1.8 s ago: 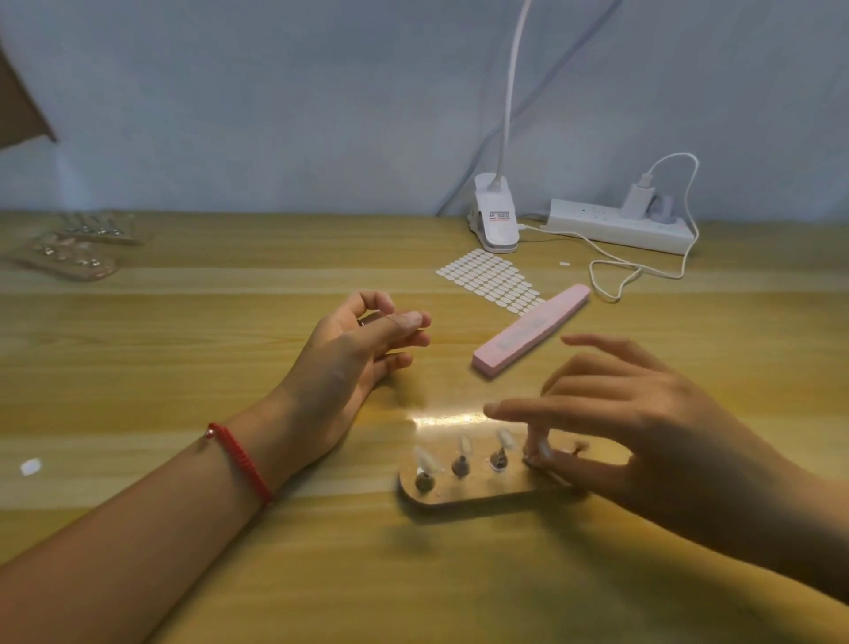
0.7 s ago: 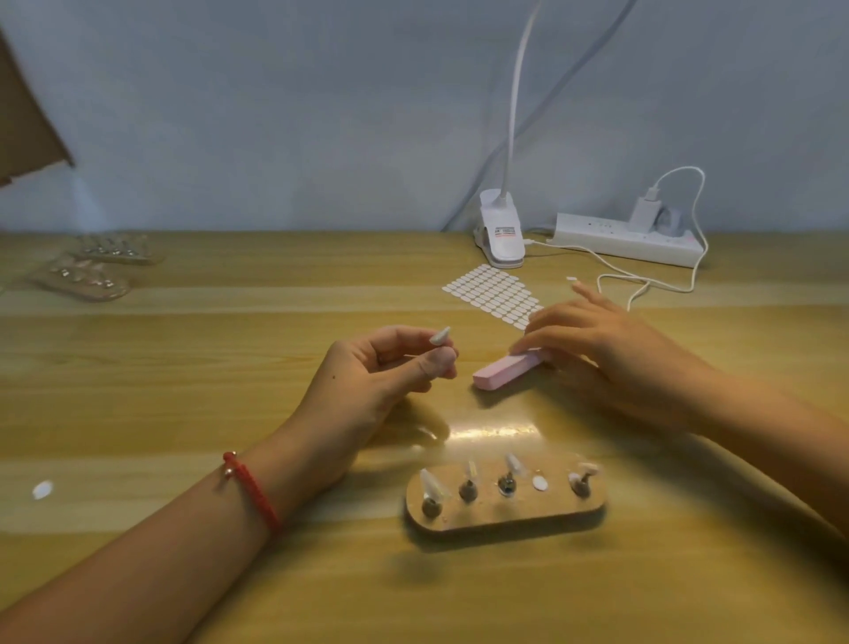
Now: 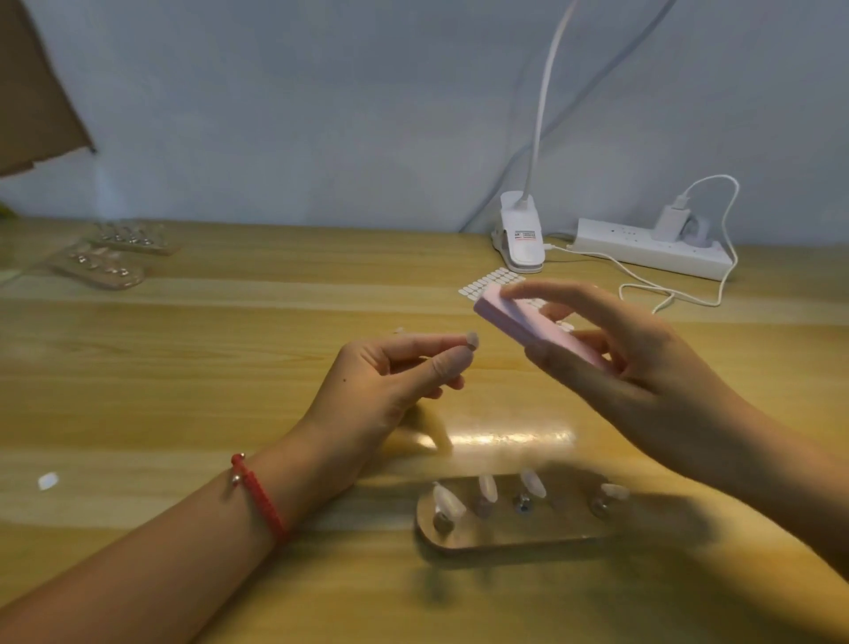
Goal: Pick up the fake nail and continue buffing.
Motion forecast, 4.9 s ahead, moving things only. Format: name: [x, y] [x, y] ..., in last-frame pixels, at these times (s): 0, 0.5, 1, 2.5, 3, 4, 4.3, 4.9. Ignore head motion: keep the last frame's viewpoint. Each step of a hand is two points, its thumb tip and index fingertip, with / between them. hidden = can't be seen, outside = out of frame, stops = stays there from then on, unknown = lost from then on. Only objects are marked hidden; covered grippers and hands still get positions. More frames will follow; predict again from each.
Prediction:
pink nail buffer block: [547, 333] [527, 351] [527, 349] [509, 365] [506, 369] [500, 318] [518, 278] [520, 272]
left hand: [465, 358]/[480, 339] [458, 353]/[474, 339] [469, 350]/[486, 335] [486, 358]/[502, 351] [490, 375]/[499, 362] [462, 364]/[492, 376] [458, 362]/[481, 382] [463, 370]/[474, 384]
right hand: [531, 354]/[499, 292] [508, 356]/[470, 308] [503, 358]/[469, 306] [509, 362]/[467, 303] [494, 365]/[457, 310] [501, 380]/[453, 366] [505, 349]/[463, 334] [508, 323]/[462, 321]

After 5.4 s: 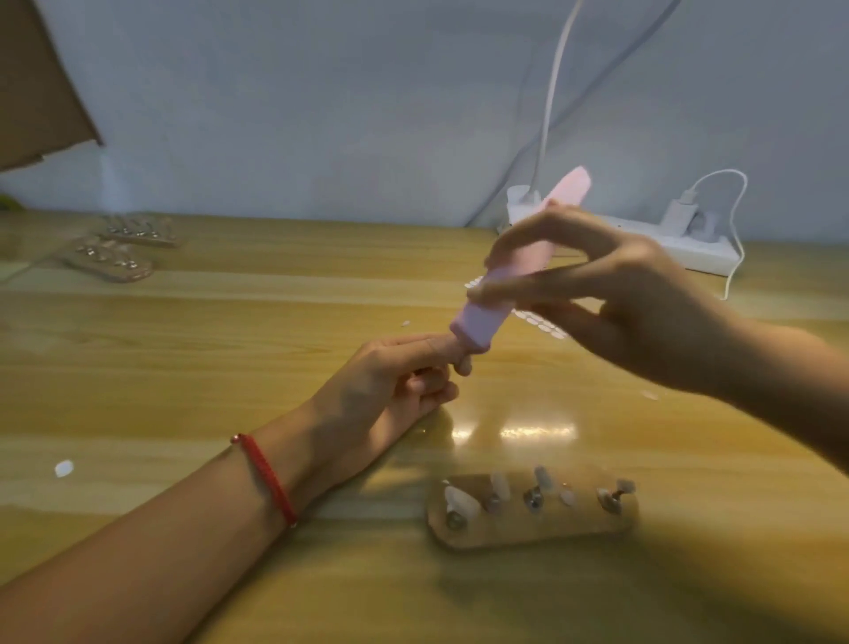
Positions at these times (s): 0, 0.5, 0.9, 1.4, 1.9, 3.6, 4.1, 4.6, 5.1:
pink nail buffer block: [524, 259] [604, 212] [579, 343] [592, 336] [576, 286] [522, 291] [526, 319] [594, 236] [517, 276]
white fake nail on metal peg: hidden [478, 341] [468, 320] [458, 319] [488, 337] hidden [481, 341] [483, 338] hidden
left hand: [463, 355]/[489, 362] [478, 353]/[492, 351] [473, 342]/[480, 332] [466, 344]/[477, 331] [492, 358]/[497, 348] [471, 352]/[486, 357] [477, 353]/[499, 363] [483, 349]/[500, 351] [474, 342]/[486, 342]
right hand: [509, 302]/[468, 294] [579, 250]/[555, 214] [573, 369]/[523, 354] [582, 363]/[537, 334] [559, 348]/[515, 322] [497, 379]/[438, 381] [530, 365]/[481, 355] [570, 271]/[548, 238] [514, 328]/[465, 323]

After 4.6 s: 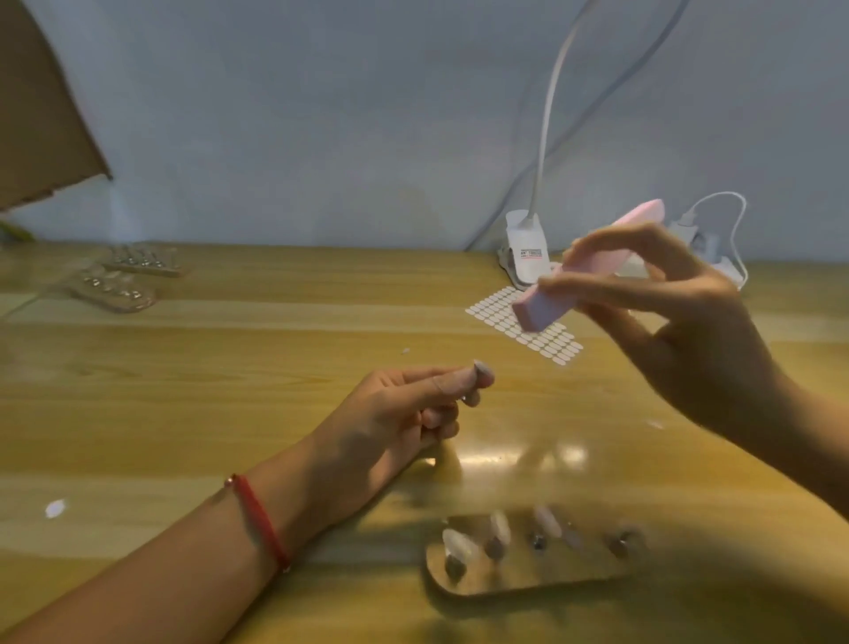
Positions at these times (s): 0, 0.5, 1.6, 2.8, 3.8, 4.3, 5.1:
pink nail buffer block: [590, 266] [514, 305] [495, 380] [561, 326] [539, 303] [549, 316] [549, 304]
left hand: [480, 381]/[498, 382] [470, 375]/[483, 373] [477, 391]/[499, 372] [484, 395]/[498, 373] [481, 387]/[493, 372] [475, 374]/[503, 370] [487, 376]/[502, 381]
right hand: [568, 299]/[543, 268] [512, 357]/[462, 353] [512, 393]/[465, 374] [561, 339]/[524, 315] [529, 336]/[486, 316] [546, 376]/[499, 364] [527, 378]/[479, 374]

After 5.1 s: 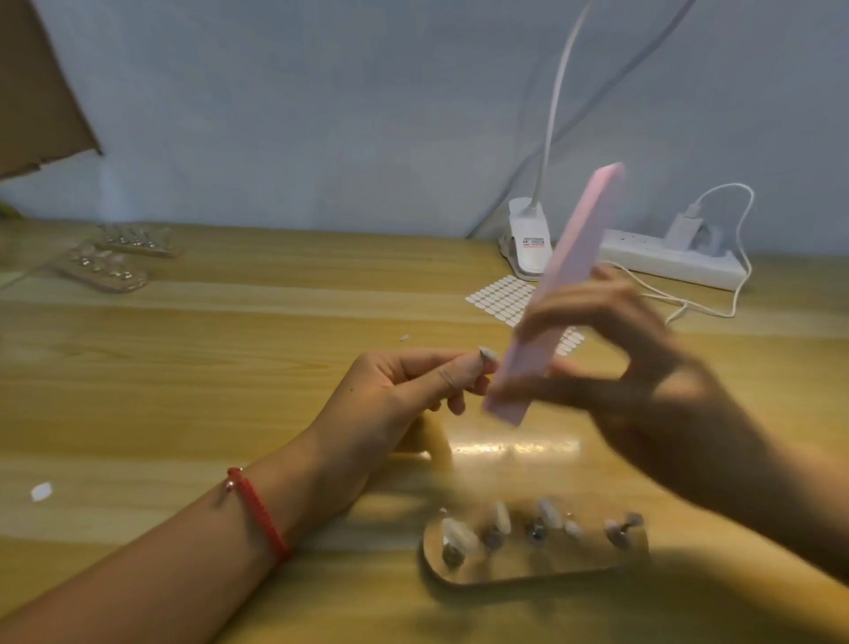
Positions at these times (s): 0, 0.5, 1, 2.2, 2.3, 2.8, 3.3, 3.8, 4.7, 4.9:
pink nail buffer block: [557, 292] [519, 296] [536, 286] [469, 374] [525, 303] [482, 360] [472, 375] [505, 335] [524, 328] [522, 320]
left hand: [491, 365]/[505, 371] [466, 366]/[491, 368] [461, 368]/[491, 374] [468, 362]/[500, 354] [467, 359]/[503, 358] [468, 363]/[501, 359] [467, 363]/[496, 358] [468, 366]/[497, 363] [478, 379]/[496, 362] [473, 379]/[494, 362]
right hand: [532, 368]/[482, 363] [512, 345]/[464, 347] [528, 324]/[480, 317] [478, 414]/[416, 433] [514, 353]/[460, 345] [481, 404]/[429, 417] [478, 411]/[423, 435] [498, 367]/[453, 374] [500, 384]/[475, 364] [491, 398]/[448, 375]

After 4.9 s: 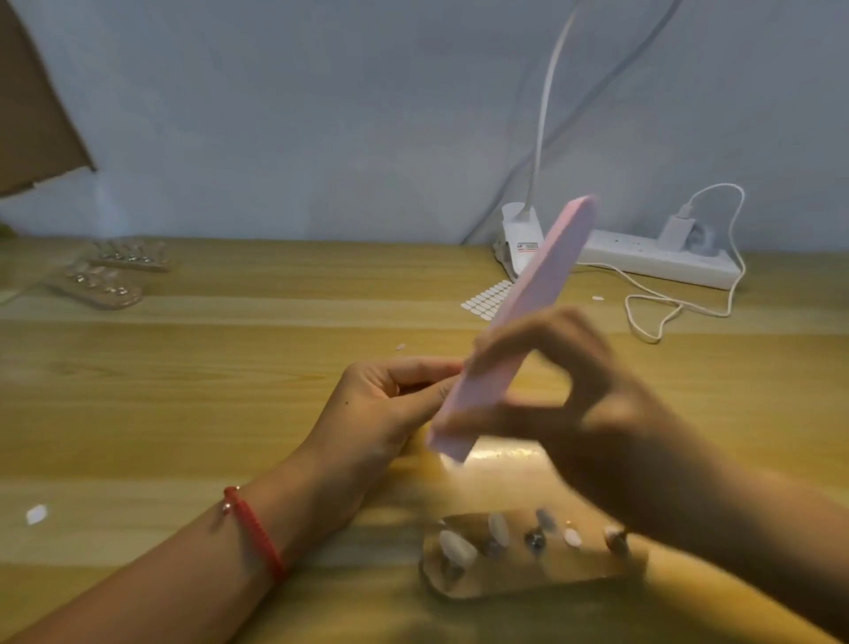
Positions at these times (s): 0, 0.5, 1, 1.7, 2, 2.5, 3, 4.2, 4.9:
pink nail buffer block: [515, 328] [588, 287] [568, 290] [604, 250] [545, 342] [556, 303] [502, 335] [469, 337] [483, 342]
white fake nail on metal peg: hidden [453, 355] [463, 360] [478, 368] [460, 350] [441, 345] [422, 321] [440, 360] hidden
left hand: [467, 388]/[489, 369] [464, 360]/[469, 343] [475, 381]/[500, 376] [469, 368]/[492, 363] [450, 351]/[458, 332] [455, 364]/[464, 342] [431, 350]/[442, 326] [453, 355]/[462, 342] [440, 347]/[447, 327]
right hand: [487, 406]/[442, 385] [568, 335]/[540, 305] [516, 387]/[478, 364] [575, 308]/[538, 309] [528, 352]/[508, 271] [557, 329]/[563, 248] [540, 368]/[488, 319] [509, 395]/[449, 346] [523, 381]/[468, 326]

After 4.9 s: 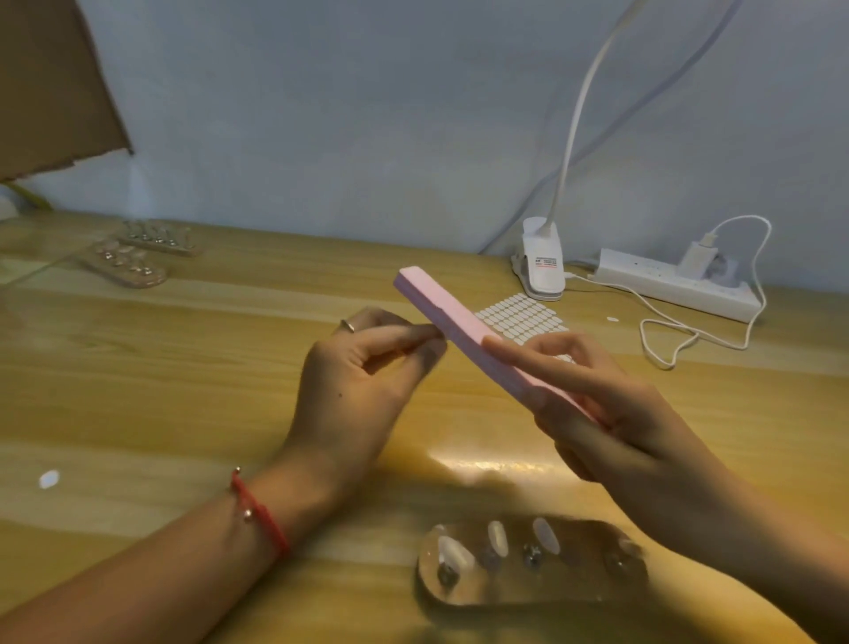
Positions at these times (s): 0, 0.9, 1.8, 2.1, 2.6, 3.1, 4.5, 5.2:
pink nail buffer block: [499, 353] [504, 356] [483, 355] [479, 330] [489, 340] [488, 353] [490, 339] [509, 343]
left hand: [453, 354]/[462, 335] [457, 351]/[460, 333] [500, 388]/[497, 381] [504, 368]/[502, 354] [489, 368]/[480, 351] [496, 378]/[483, 369] [483, 366]/[485, 347] [447, 336]/[461, 322]
right hand: [535, 396]/[485, 336] [537, 401]/[488, 347] [509, 397]/[463, 341] [522, 391]/[474, 330] [519, 390]/[478, 330] [503, 405]/[466, 338] [532, 402]/[479, 312] [534, 392]/[492, 317]

